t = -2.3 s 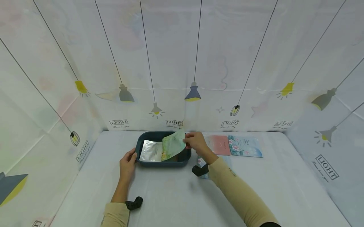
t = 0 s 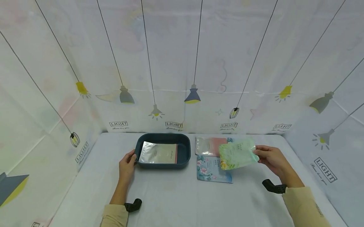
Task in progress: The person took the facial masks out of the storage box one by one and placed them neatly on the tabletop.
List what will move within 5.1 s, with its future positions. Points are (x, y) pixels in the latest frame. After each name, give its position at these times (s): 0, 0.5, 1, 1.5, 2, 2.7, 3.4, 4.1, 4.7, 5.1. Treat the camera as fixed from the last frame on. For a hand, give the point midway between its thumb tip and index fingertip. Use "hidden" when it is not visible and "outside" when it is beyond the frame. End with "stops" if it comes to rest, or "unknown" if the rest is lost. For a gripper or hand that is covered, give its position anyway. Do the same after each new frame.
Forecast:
green floral facial mask packet: (238, 155) (247, 162) (250, 169) stops
right hand: (255, 149) (265, 157) (269, 167) (270, 171) (272, 170) (262, 163) (240, 154) (212, 142) (195, 135) (185, 137)

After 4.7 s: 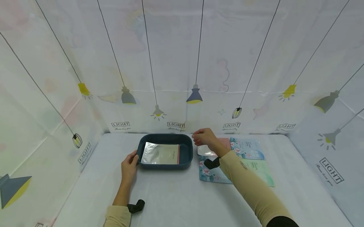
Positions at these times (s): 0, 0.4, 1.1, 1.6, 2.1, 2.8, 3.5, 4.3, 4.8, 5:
beige and silver facial mask packet: (160, 154) (160, 154) (160, 154) (160, 154) (159, 153) (161, 152) (164, 149) (174, 144) (182, 144) (188, 145)
right hand: (197, 135) (187, 138) (180, 153) (181, 151) (181, 151) (180, 147) (185, 142) (194, 139) (204, 139) (210, 140)

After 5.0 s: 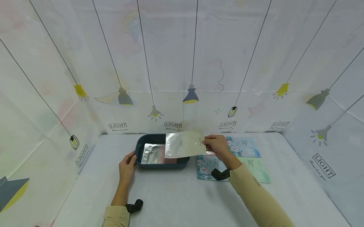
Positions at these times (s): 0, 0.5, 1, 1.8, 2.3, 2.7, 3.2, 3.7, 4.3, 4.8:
beige and silver facial mask packet: (185, 144) (199, 148) (209, 159) (213, 182) (215, 193) (216, 193) (212, 191) stops
right hand: (207, 139) (222, 144) (232, 154) (238, 179) (239, 192) (243, 196) (244, 192) (237, 177) (227, 159) (218, 149)

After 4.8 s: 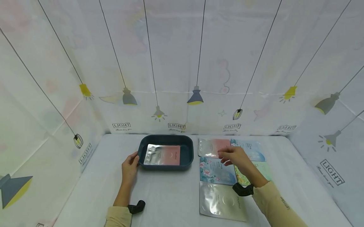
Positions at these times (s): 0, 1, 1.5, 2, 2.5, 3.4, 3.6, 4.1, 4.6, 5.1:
right hand: (222, 151) (195, 141) (183, 147) (179, 156) (180, 154) (181, 152) (181, 152) (179, 151) (180, 148) (182, 144)

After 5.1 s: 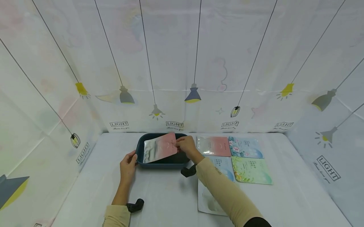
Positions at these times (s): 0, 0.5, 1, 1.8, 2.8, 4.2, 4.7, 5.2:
pink and silver facial mask packet: (160, 148) (166, 146) (177, 143) (201, 143) (225, 156) hidden hidden hidden
right hand: (180, 142) (186, 140) (197, 139) (222, 140) (247, 153) unknown

